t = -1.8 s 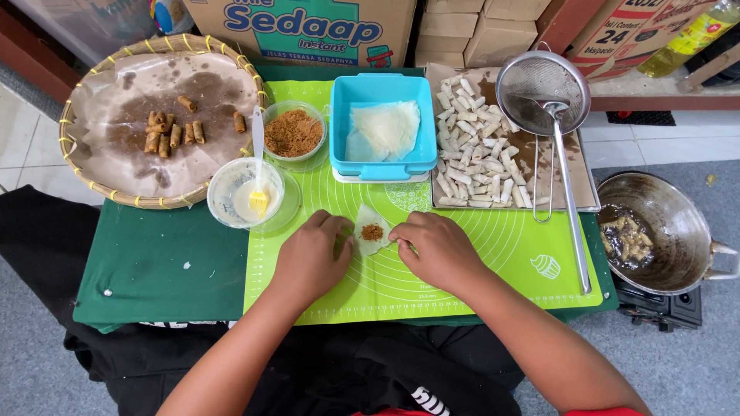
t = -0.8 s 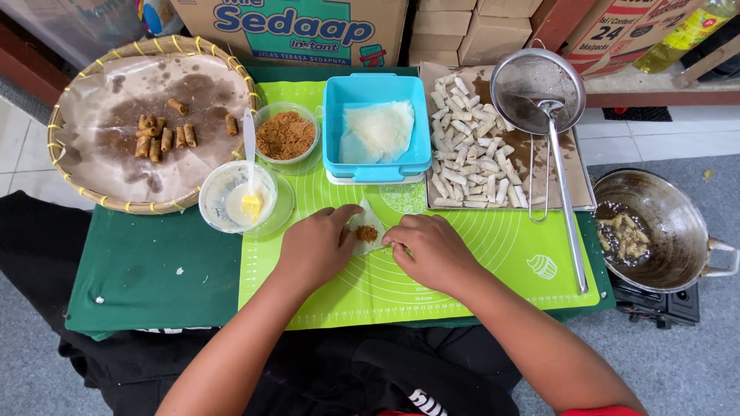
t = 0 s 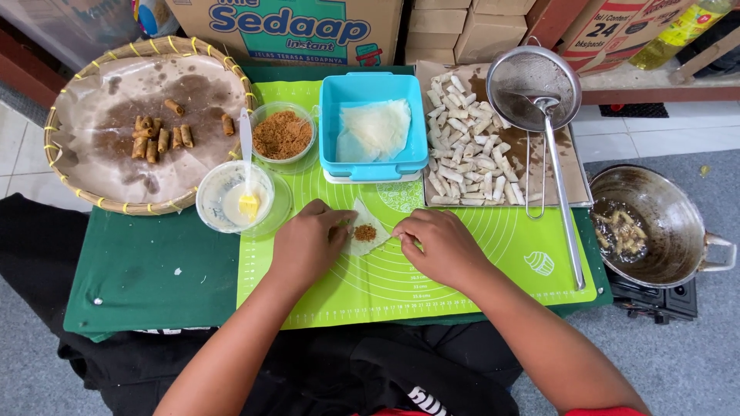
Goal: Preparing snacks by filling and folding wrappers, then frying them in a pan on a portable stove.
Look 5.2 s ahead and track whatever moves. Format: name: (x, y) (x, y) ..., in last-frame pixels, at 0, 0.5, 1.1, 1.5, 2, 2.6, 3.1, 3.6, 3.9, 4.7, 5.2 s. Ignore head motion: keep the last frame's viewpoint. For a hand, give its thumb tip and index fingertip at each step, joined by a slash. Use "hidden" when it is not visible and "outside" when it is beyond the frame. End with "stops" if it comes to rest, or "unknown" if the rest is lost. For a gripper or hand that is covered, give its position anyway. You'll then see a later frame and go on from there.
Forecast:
metal mesh strainer: (533, 91) (533, 91) (533, 91) (533, 91) (566, 89) (586, 76) (673, 156) (660, 185) (659, 183) (656, 184) (645, 189)
long metal spatula: (557, 165) (557, 165) (557, 165) (557, 165) (581, 158) (698, 143) (734, 231) (689, 263) (690, 257) (697, 248) (722, 260)
batch of small golden spring rolls: (621, 231) (621, 231) (621, 231) (621, 231) (621, 231) (621, 231) (621, 231) (621, 231) (631, 240) (629, 242) (640, 226)
left hand: (341, 227)/(349, 216) (345, 229)/(348, 217) (347, 215)/(348, 211) (498, 191)/(489, 184) (559, 169)/(538, 162) (575, 159)/(558, 148) (611, 211)/(621, 199) (614, 235)/(612, 223) (614, 234)/(612, 219) (610, 233)/(610, 218) (607, 239)/(603, 221)
right hand: (404, 236)/(399, 238) (405, 236)/(401, 238) (451, 219)/(438, 216) (568, 195)/(588, 184) (580, 213)/(590, 205) (692, 219)/(698, 202) (738, 293)/(738, 266) (696, 305)/(689, 282) (698, 290)/(681, 268) (698, 263)/(692, 264) (695, 266)/(693, 269)

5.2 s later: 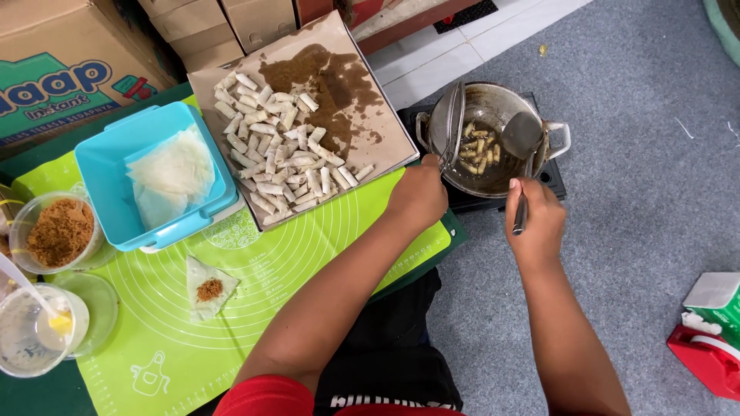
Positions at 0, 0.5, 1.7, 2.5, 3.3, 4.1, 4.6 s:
long metal spatula: (528, 166) (517, 165) (485, 179) (495, 180) (490, 183) (484, 185) (505, 189)
batch of small golden spring rolls: (479, 148) (473, 153) (468, 166) (465, 158) (457, 155) (454, 170) (467, 156)
right hand: (513, 180)/(515, 181) (495, 185)/(499, 190) (489, 206)/(471, 188) (491, 212)/(497, 193) (486, 213)/(496, 200) (486, 214)/(494, 200) (502, 218)/(508, 204)

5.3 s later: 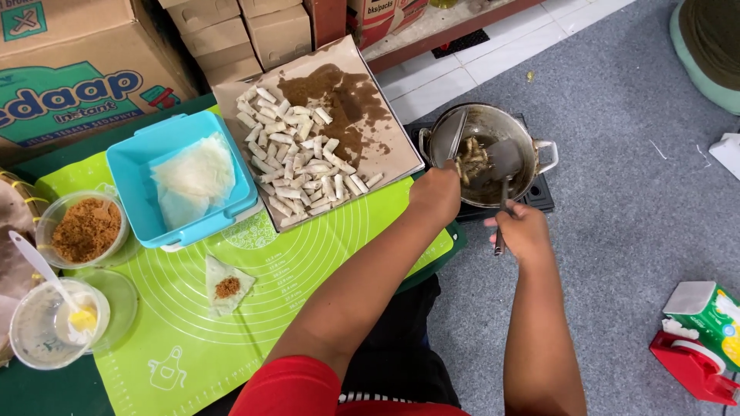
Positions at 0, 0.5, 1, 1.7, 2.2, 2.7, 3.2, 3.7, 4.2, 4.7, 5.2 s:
metal mesh strainer: (447, 139) (452, 131) (447, 143) (446, 141) (452, 133) (449, 143) (445, 142) (451, 137) (452, 137) (465, 129) (458, 138)
long metal spatula: (505, 187) (507, 180) (487, 194) (483, 193) (514, 181) (489, 196) (509, 189) (500, 180) (496, 187) (514, 177) (494, 188)
batch of small golden spring rolls: (472, 161) (470, 164) (465, 177) (468, 160) (474, 163) (466, 164) (473, 163) (470, 166) (471, 163) (479, 162) (473, 163)
left hand: (449, 192)/(444, 164) (448, 186)/(447, 157) (450, 194)/(445, 169) (451, 193)/(444, 167) (453, 190)/(449, 160) (457, 196)/(448, 169) (450, 195)/(444, 168) (455, 192)/(447, 164) (453, 192)/(449, 163) (453, 184)/(457, 153) (451, 192)/(453, 166)

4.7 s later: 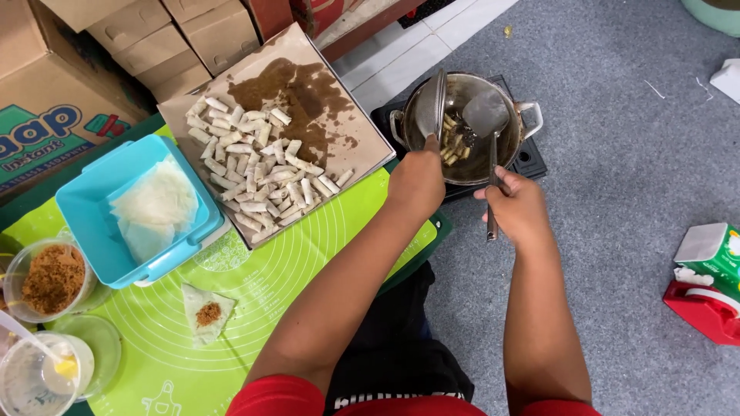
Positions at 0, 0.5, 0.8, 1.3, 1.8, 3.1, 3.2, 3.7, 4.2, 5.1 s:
long metal spatula: (493, 153) (473, 166) (491, 156) (477, 168) (502, 154) (484, 162) (490, 157) (474, 168) (500, 153) (505, 155)
right hand: (490, 191)/(495, 170) (482, 193)/(484, 179) (496, 191)/(500, 172) (485, 198)/(487, 183) (494, 187)/(499, 170) (498, 193)/(499, 175) (497, 193)/(500, 172) (482, 194)/(482, 180) (496, 190)/(500, 169) (503, 191)/(508, 175)

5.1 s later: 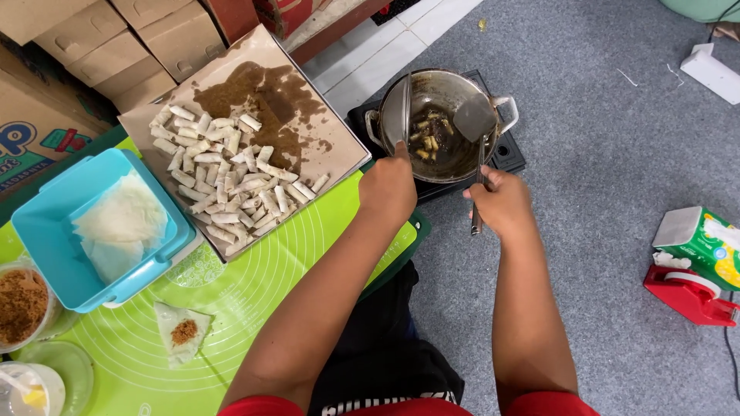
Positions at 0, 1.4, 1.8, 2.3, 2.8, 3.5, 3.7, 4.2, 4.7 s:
long metal spatula: (481, 154) (478, 160) (452, 168) (453, 165) (482, 152) (461, 160) (476, 161) (464, 157) (440, 172)
batch of small golden spring rolls: (430, 136) (431, 139) (425, 140) (424, 135) (430, 136) (421, 146) (431, 135) (424, 145) (414, 142)
right hand: (480, 190)/(486, 173) (473, 193)/(479, 175) (465, 197)/(467, 179) (455, 195)/(456, 178) (477, 188)/(484, 169) (466, 198)/(468, 176) (467, 198)/(474, 180) (468, 194)/(471, 174) (452, 198)/(453, 183)

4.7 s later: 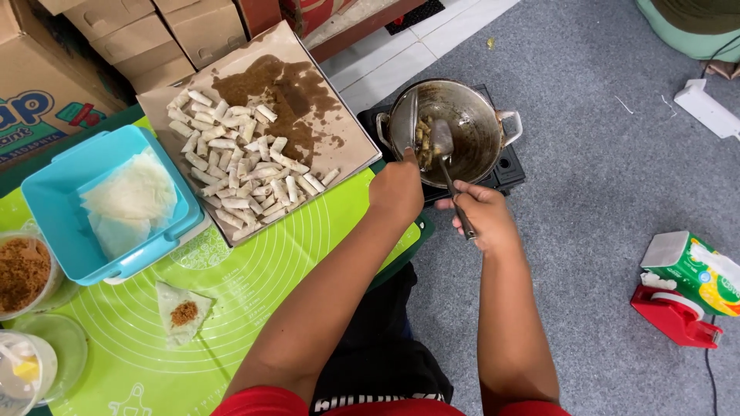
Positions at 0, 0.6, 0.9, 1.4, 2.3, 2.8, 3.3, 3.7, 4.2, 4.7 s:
metal mesh strainer: (405, 122) (404, 119) (407, 119) (406, 113) (402, 115) (405, 106) (403, 124) (399, 104) (405, 122) (399, 119)
long metal spatula: (446, 174) (483, 153) (449, 174) (490, 162) (486, 157) (464, 160) (459, 175) (466, 158) (453, 175) (482, 161)
batch of small golden spring rolls: (423, 143) (439, 142) (430, 148) (439, 141) (431, 144) (428, 148) (431, 151) (426, 143) (426, 149) (435, 141)
left hand: (406, 184)/(405, 152) (405, 180)/(403, 149) (407, 176)/(407, 145) (400, 175)/(405, 142) (399, 174)/(400, 143) (395, 173)/(398, 139) (404, 181)/(403, 156) (397, 169)/(397, 134) (405, 179)/(404, 151) (397, 181)/(398, 150)
right hand: (457, 199)/(457, 186) (465, 193)/(476, 176) (458, 197)/(459, 184) (480, 197)/(489, 182) (475, 191)/(484, 175) (475, 198)/(478, 176) (471, 203)/(471, 186) (474, 193)/(476, 173) (464, 198)/(465, 182) (478, 192)/(484, 173)

